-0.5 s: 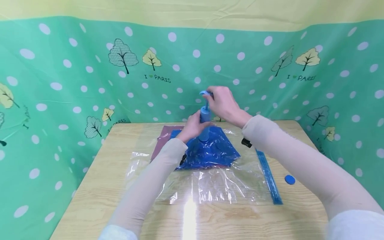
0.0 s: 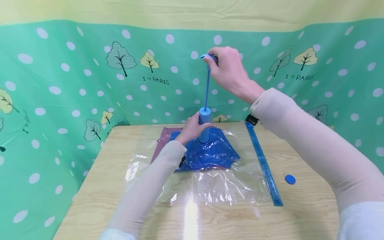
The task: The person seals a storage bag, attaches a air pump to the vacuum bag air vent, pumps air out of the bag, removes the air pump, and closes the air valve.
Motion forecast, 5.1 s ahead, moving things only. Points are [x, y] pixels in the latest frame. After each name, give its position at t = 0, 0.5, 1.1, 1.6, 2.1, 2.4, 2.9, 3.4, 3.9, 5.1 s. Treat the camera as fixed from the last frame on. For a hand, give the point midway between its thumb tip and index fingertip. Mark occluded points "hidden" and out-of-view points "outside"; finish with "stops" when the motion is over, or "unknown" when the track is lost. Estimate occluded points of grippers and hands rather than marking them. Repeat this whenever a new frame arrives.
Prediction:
right hand: [203, 57] [201, 103] [202, 84] [203, 58] [202, 93] [202, 106] [201, 105] [201, 85] [202, 65] [200, 105]

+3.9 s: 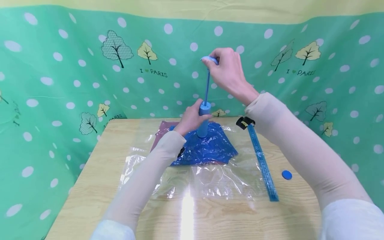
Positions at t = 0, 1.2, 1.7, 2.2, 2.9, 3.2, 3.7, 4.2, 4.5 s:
left hand: [207, 110] [206, 106] [205, 114] [202, 121] stops
right hand: [202, 58] [199, 99] [201, 102] [200, 116] stops

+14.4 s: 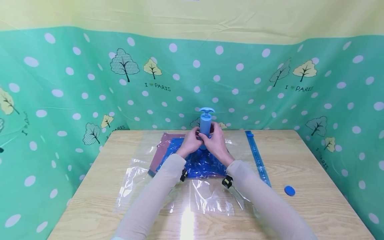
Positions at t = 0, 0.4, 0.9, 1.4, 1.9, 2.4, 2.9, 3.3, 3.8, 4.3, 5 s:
blue hand air pump: [205, 127] [204, 126] [205, 126] [207, 126] [210, 127] [211, 127] [218, 130] [224, 132] [228, 136] [235, 138] [243, 138]
left hand: [201, 136] [201, 135] [201, 134] [200, 134] [159, 139] [123, 155] [129, 163] [130, 167] stops
right hand: [202, 129] [203, 127] [203, 127] [204, 127] [207, 127] [209, 128] [216, 130] [221, 133] [226, 136] [232, 138] [241, 139]

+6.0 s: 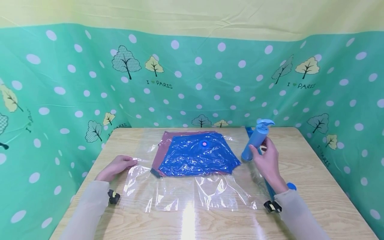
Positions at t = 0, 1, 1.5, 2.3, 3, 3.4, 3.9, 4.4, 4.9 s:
blue hand air pump: [256, 141] [271, 146] [283, 147] [299, 151] stops
round blue valve cap: [292, 187] [292, 187] [292, 187] [292, 187] [292, 187] [292, 186] [290, 187] [289, 187] [285, 179]
right hand: [254, 142] [271, 145] [282, 147] [299, 152] [296, 171] [289, 187] [286, 188] [286, 188] [282, 179]

